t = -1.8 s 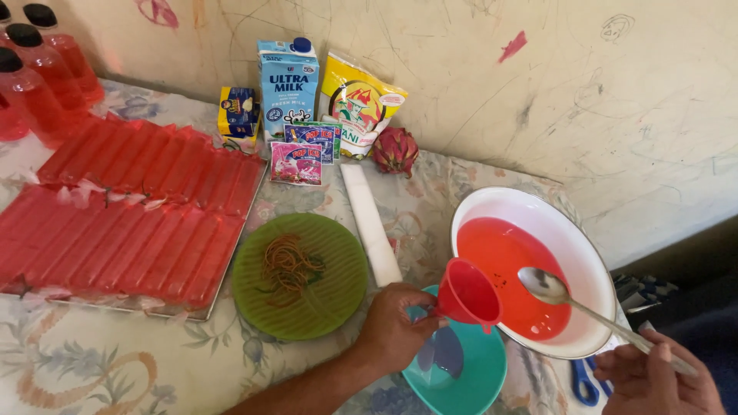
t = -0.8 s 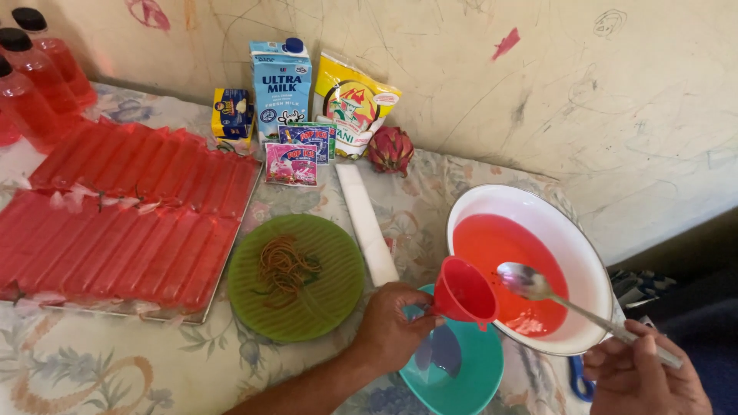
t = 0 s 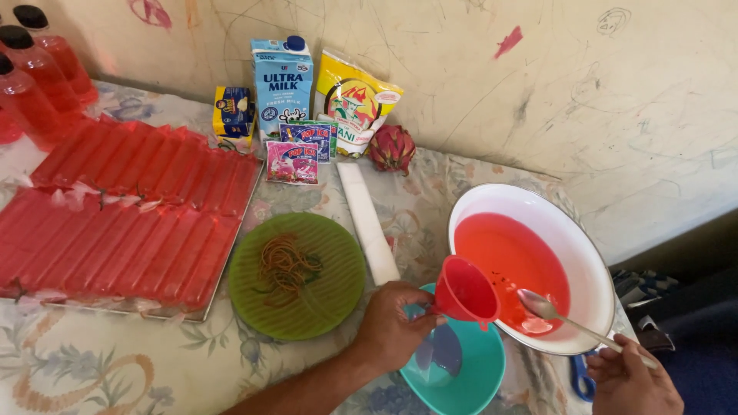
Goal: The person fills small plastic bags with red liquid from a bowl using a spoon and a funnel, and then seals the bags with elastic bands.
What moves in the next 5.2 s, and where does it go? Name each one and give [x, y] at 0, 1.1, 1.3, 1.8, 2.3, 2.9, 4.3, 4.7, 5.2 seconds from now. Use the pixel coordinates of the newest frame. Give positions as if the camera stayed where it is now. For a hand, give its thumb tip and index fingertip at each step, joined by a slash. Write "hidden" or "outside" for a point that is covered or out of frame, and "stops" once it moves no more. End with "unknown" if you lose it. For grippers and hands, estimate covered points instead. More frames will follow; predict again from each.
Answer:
metal spoon: [579, 327] [591, 322] [582, 329] [581, 327] [581, 306] [585, 322] [590, 309] [578, 326] [580, 325]
left hand: [449, 316]/[443, 319] [449, 315]/[446, 302] stops
right hand: [627, 342]/[616, 337] [645, 336]/[635, 331] [631, 337]/[620, 335] [630, 345]/[619, 339] [647, 329]/[634, 318] [638, 332]/[632, 330] [658, 340]/[647, 325] [624, 333]/[612, 330] [632, 340]/[625, 344]

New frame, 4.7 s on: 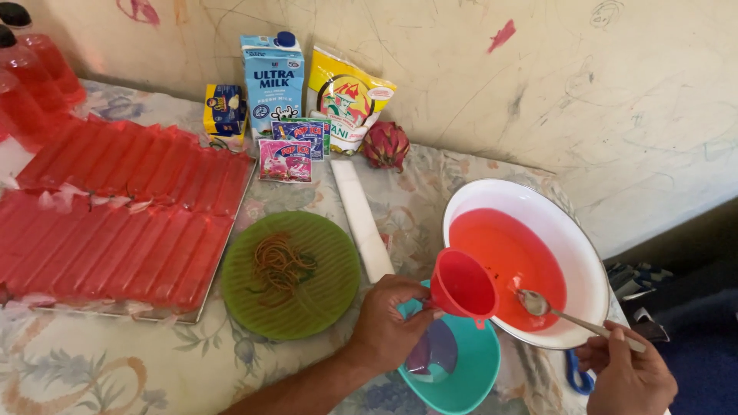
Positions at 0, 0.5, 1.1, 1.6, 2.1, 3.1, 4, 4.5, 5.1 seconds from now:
metal spoon: [573, 319] [575, 318] [582, 300] [568, 323] [575, 303] [565, 323] [584, 306] [566, 323] [567, 304]
right hand: [619, 326]/[606, 323] [627, 333]/[619, 337] [648, 327]/[636, 313] [615, 331]/[603, 328] [633, 327]/[619, 317] [614, 340]/[603, 331] [645, 329]/[632, 320] [614, 337]/[602, 331] [631, 329]/[618, 317]

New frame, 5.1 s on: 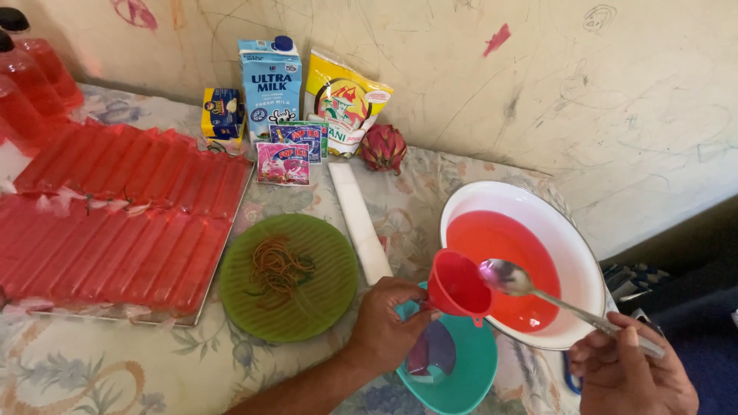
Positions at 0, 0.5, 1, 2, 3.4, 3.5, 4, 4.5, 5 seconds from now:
metal spoon: [563, 304] [569, 320] [570, 323] [569, 316] [572, 311] [568, 319] [567, 323] [563, 305] [570, 319]
right hand: [626, 328]/[613, 316] [619, 329]/[610, 324] [617, 340]/[605, 334] [621, 325]/[613, 322] [627, 326]/[618, 324] [617, 327]/[609, 324] [613, 339]/[601, 332] [626, 327]/[614, 315] [621, 327]/[612, 324]

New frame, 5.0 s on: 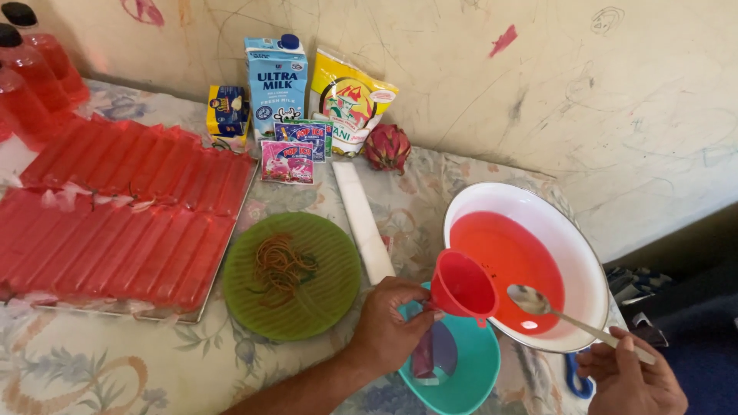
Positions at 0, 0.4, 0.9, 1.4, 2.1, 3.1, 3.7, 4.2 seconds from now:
metal spoon: [573, 322] [565, 328] [577, 310] [578, 313] [567, 326] [566, 326] [568, 322] [557, 304]
right hand: [625, 330]/[616, 327] [611, 340]/[601, 335] [635, 331]/[620, 324] [636, 333]/[625, 325] [615, 343]/[601, 337] [617, 334]/[606, 329] [622, 341]/[607, 335] [621, 327]/[609, 317]

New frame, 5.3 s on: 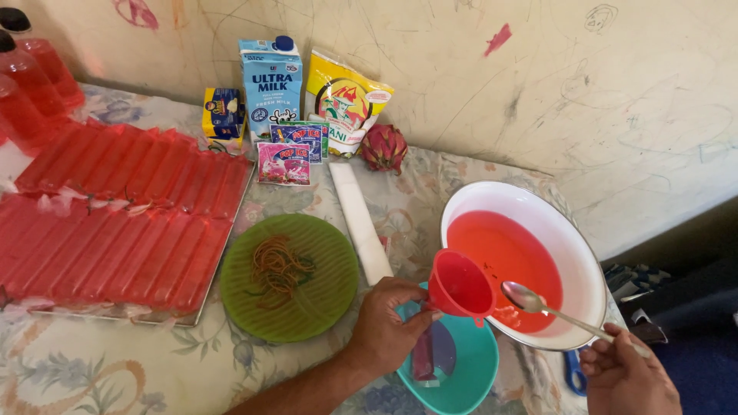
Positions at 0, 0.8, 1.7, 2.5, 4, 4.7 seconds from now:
metal spoon: [567, 318] [564, 325] [560, 327] [578, 306] [578, 303] [563, 327]
right hand: [618, 334]/[606, 329] [614, 334]/[606, 329] [606, 332]/[598, 329] [644, 335]/[632, 318] [644, 326]/[633, 316] [611, 340]/[600, 333]

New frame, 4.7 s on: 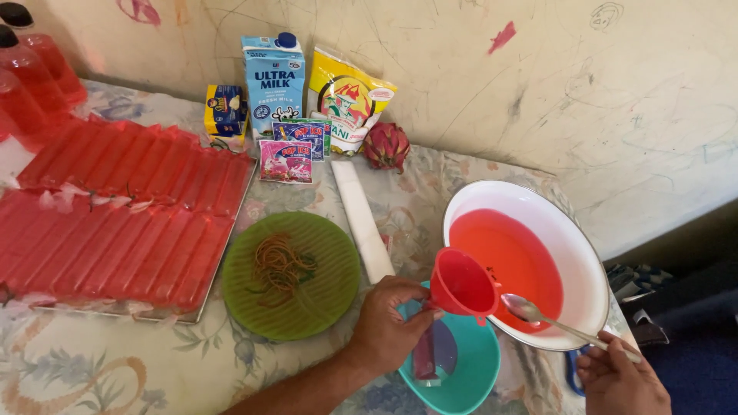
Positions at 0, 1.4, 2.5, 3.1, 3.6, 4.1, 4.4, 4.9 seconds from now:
red plastic funnel: [465, 284] [471, 288] [486, 286] [491, 291] [489, 285] [493, 288] [492, 286] [489, 280]
metal spoon: [565, 327] [568, 329] [574, 329] [579, 331] [591, 306] [588, 278] [618, 282] [575, 323]
left hand: [442, 312]/[437, 300] [448, 316]/[444, 298] [460, 319]/[461, 302] [462, 319]/[463, 307] [463, 317]/[462, 308] [466, 316]/[465, 305] [463, 316]/[462, 304] [462, 312]/[460, 300]
right hand: [613, 341]/[602, 334] [614, 334]/[604, 330] [615, 336]/[602, 336] [614, 338]/[602, 333] [645, 318]/[630, 313] [673, 289]/[654, 280] [729, 317]/[696, 301] [616, 323]/[602, 322]

